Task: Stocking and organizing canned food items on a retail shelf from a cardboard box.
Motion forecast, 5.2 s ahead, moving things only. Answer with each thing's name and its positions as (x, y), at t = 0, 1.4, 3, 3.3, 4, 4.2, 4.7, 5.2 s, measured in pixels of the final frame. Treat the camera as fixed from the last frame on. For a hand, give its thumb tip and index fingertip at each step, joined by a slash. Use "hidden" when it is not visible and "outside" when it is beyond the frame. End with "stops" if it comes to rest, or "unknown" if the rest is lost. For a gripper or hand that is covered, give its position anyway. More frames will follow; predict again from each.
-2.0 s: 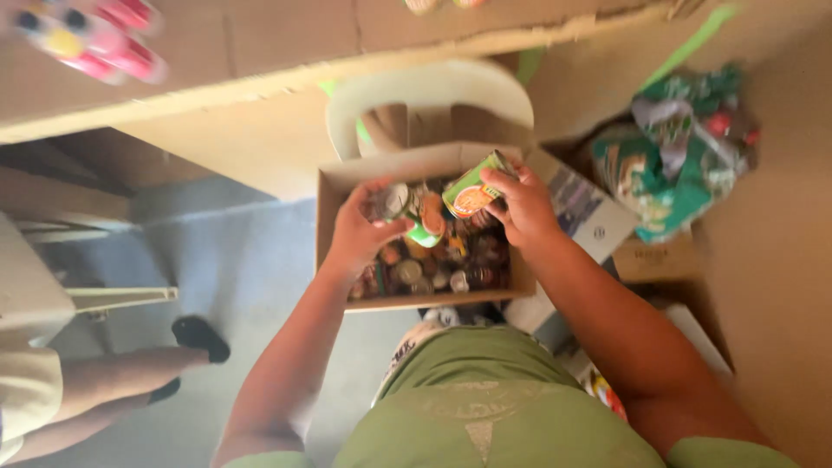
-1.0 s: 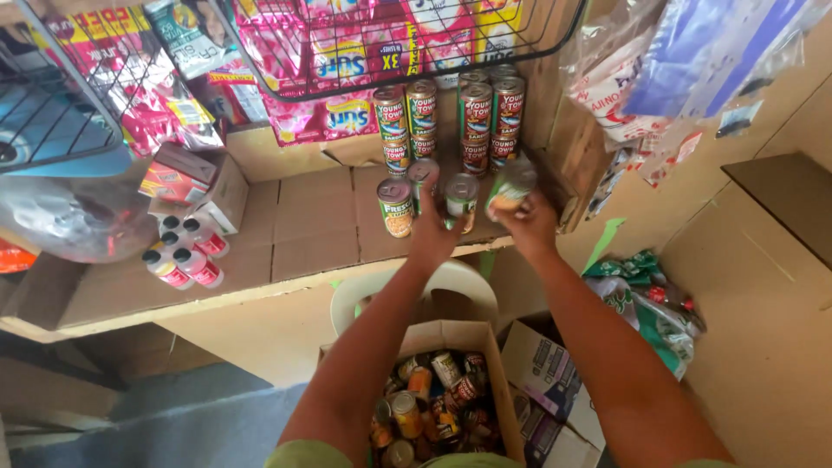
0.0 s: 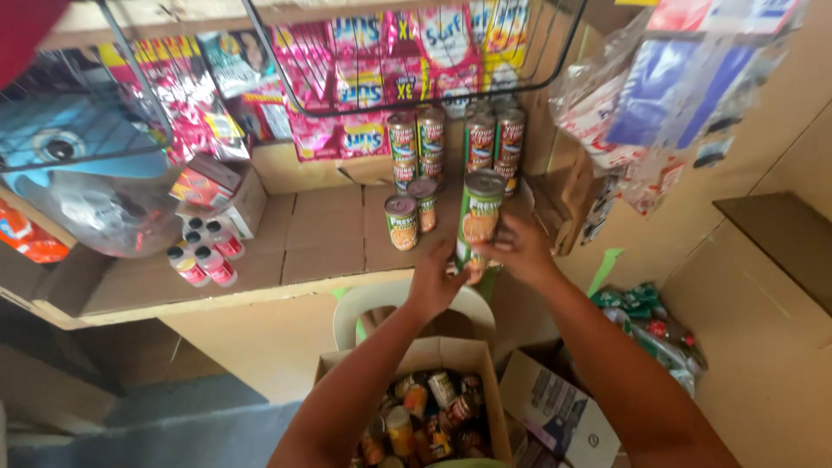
green Fresca tuna can: (471, 260) outside outside stops
green Fresca tuna can: (481, 211) outside hidden hidden hidden hidden hidden hidden
green Fresca tuna can: (422, 204) (422, 204) (422, 204) (419, 207) (413, 212) (426, 211) (391, 184) (384, 184)
left hand: (469, 272)/(461, 240) outside outside (365, 77)/(359, 62) (407, 247)/(376, 227) (407, 247)/(377, 225) (413, 250)/(384, 223) (410, 245)/(389, 221)
right hand: (478, 251)/(481, 216) outside unknown

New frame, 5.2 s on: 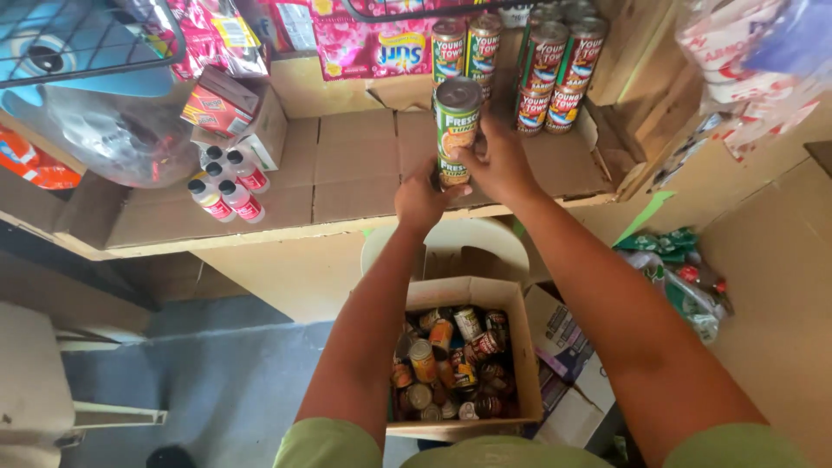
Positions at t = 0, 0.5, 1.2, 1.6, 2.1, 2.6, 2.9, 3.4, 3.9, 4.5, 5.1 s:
green Fresca tuna can: (454, 166) (485, 172) outside outside outside outside outside outside hidden hidden hidden
green Fresca tuna can: (456, 117) (499, 112) hidden outside outside outside outside outside hidden hidden hidden
left hand: (473, 190)/(446, 159) (502, 200)/(479, 160) outside outside outside outside outside outside (507, 60)/(521, 37) (426, 300)/(419, 288) (454, 343)/(452, 308)
right hand: (452, 151)/(475, 97) (489, 171)/(509, 107) outside outside outside outside outside outside (533, 70)/(537, 44) (481, 308)/(480, 293) (484, 336)/(474, 304)

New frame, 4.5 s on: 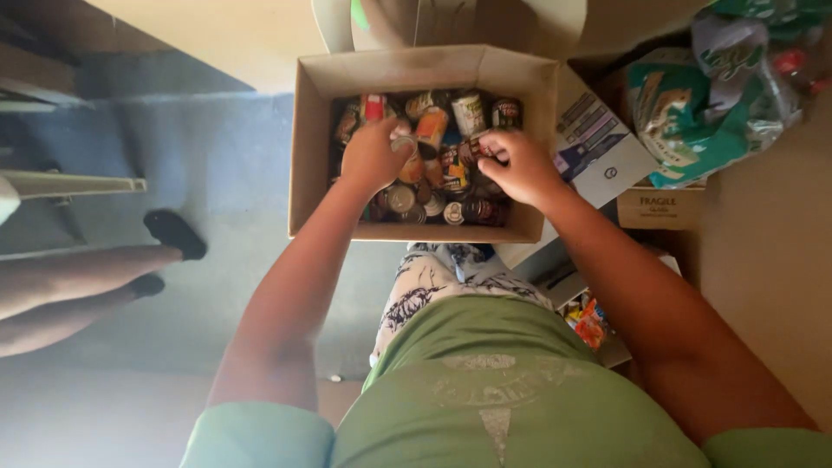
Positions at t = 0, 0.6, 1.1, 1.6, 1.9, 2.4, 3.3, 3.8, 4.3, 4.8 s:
green Fresca tuna can: (347, 124) (347, 124) (347, 124) (347, 124) (347, 124) (352, 62) (398, 66) (472, 143) (483, 116) outside
green Fresca tuna can: hidden hidden hidden hidden hidden hidden hidden hidden (433, 129) outside
red and orange Lucky 7 can: (374, 108) (374, 108) (380, 82) (421, 88) (424, 99) (407, 147) stops
left hand: (410, 146)/(403, 128) (441, 197)/(443, 154) (394, 95)/(365, 65) (430, 105)/(398, 95) (463, 156)/(434, 120) (371, 86)/(351, 58) (404, 100)/(376, 55) (384, 182)/(415, 155) (434, 143)/(444, 90) outside
right hand: (480, 163)/(482, 140) (478, 189)/(473, 150) (479, 203)/(471, 177) (464, 176)/(463, 155) (482, 133)/(486, 92) (470, 146)/(469, 111) (441, 128)/(450, 100) (469, 140)/(468, 130) (481, 120)/(481, 100) outside

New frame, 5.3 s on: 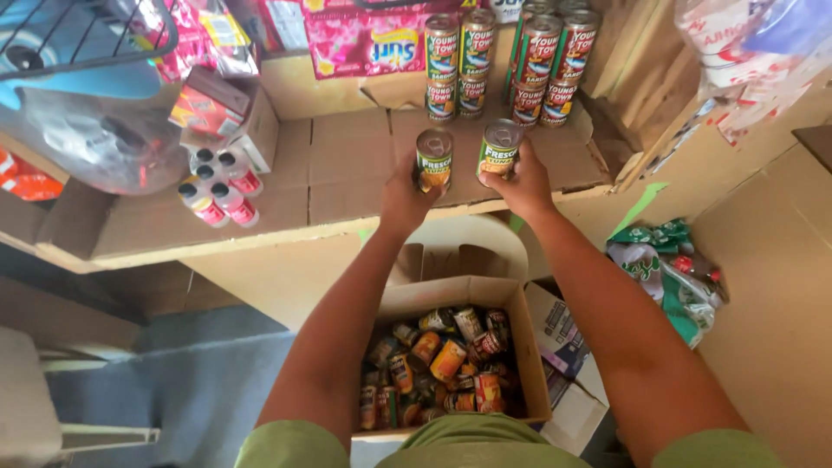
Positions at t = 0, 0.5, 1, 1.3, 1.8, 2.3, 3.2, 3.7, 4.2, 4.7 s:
green Fresca tuna can: (498, 151) (440, 106) (448, 122) (488, 119) hidden hidden outside outside hidden hidden
green Fresca tuna can: (434, 160) (433, 169) (441, 180) (470, 183) outside outside outside outside outside hidden
left hand: (445, 185)/(419, 145) (444, 190)/(421, 150) (447, 195)/(431, 158) (475, 204)/(461, 152) (619, 10)/outside outside outside outside outside unknown
right hand: (481, 172)/(504, 134) (432, 138)/(450, 84) (437, 159)/(448, 114) (472, 169)/(487, 111) outside outside outside outside outside outside

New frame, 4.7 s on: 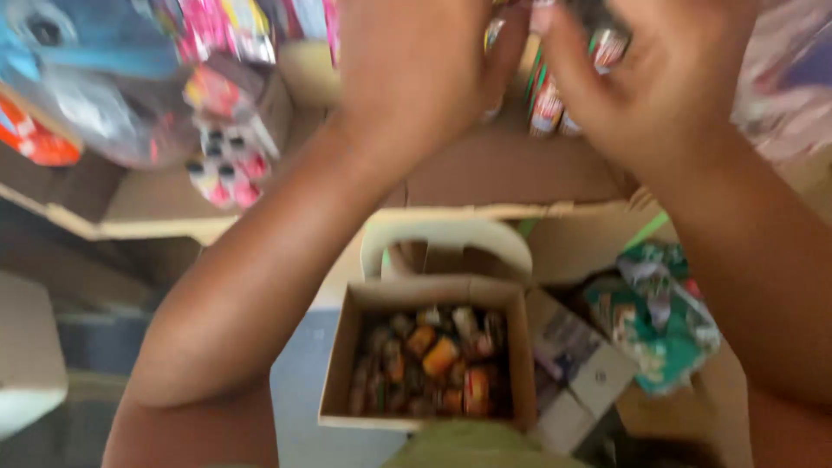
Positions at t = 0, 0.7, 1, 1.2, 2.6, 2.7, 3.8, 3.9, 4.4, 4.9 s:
red and orange Lucky 7 can: (420, 341) (420, 341) (420, 341) (435, 333) (429, 329) (426, 334) (455, 174) (459, 159) (455, 176) (467, 164)
red and orange Lucky 7 can: (476, 387) (476, 387) (476, 387) (476, 387) (493, 378) (493, 383) (536, 181) (544, 169) (537, 172) (529, 170)
right hand: (567, 35)/(571, 16) (485, 366)/(478, 333) (475, 364)/(456, 325) (470, 365)/(448, 328) (484, 381)/(505, 353) (484, 376)/(501, 347) (533, 188)/(554, 142) (531, 191)/(551, 147) (519, 194)/(537, 163) (515, 201)/(535, 158)

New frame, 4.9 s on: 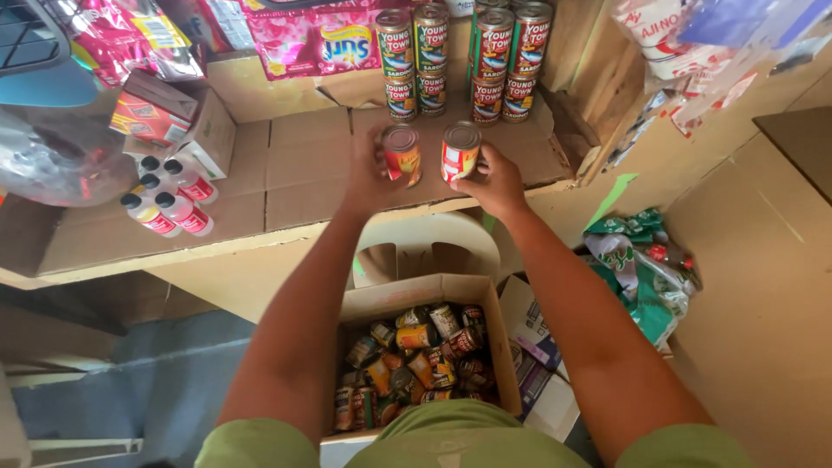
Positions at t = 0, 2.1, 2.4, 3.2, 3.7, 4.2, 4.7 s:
red and orange Lucky 7 can: (402, 155) outside outside outside outside outside outside
red and orange Lucky 7 can: (459, 153) hidden outside outside outside outside outside
left hand: (415, 173)/(394, 126) outside outside outside outside outside outside

